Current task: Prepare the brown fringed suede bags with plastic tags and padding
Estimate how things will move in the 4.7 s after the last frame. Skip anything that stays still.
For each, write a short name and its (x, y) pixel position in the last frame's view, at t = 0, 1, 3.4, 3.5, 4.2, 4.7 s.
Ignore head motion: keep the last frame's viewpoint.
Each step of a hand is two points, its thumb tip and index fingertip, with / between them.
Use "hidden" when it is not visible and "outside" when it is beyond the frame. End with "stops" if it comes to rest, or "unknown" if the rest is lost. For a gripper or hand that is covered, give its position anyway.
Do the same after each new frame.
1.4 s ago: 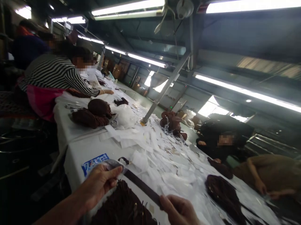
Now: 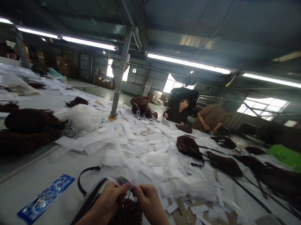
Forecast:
brown fringed suede bag with strap: (120, 211) (114, 211) outside outside (106, 224) (107, 223)
translucent white padding sleeve: (113, 182) (117, 194) (110, 218) (109, 216) (108, 190) (112, 202)
left hand: (129, 180)/(126, 187) (136, 197)/(132, 202) (112, 212)/outside (112, 208)/(101, 221) (115, 186)/(104, 194) (124, 196)/(117, 199)
right hand: (135, 185)/(136, 200) (138, 198)/(137, 208) unknown

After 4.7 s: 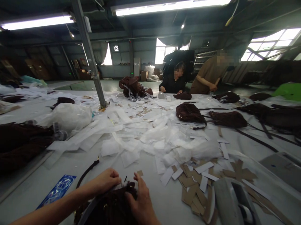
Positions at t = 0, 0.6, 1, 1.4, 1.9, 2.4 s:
brown fringed suede bag with strap: (109, 209) (111, 212) (115, 216) (115, 219) (115, 219) outside
translucent white padding sleeve: (109, 189) (112, 201) (114, 207) (116, 210) (117, 213) (107, 213)
left hand: (122, 180)/(115, 185) (123, 195)/(115, 198) (125, 196)/(120, 204) (128, 193)/(121, 201) (133, 193)/(125, 201) (130, 188)/(128, 195)
right hand: (130, 192)/(131, 177) (135, 200)/(130, 193) (132, 200)/(127, 195) (134, 200)/(126, 197) (133, 204)/(127, 197) (124, 200)/(119, 197)

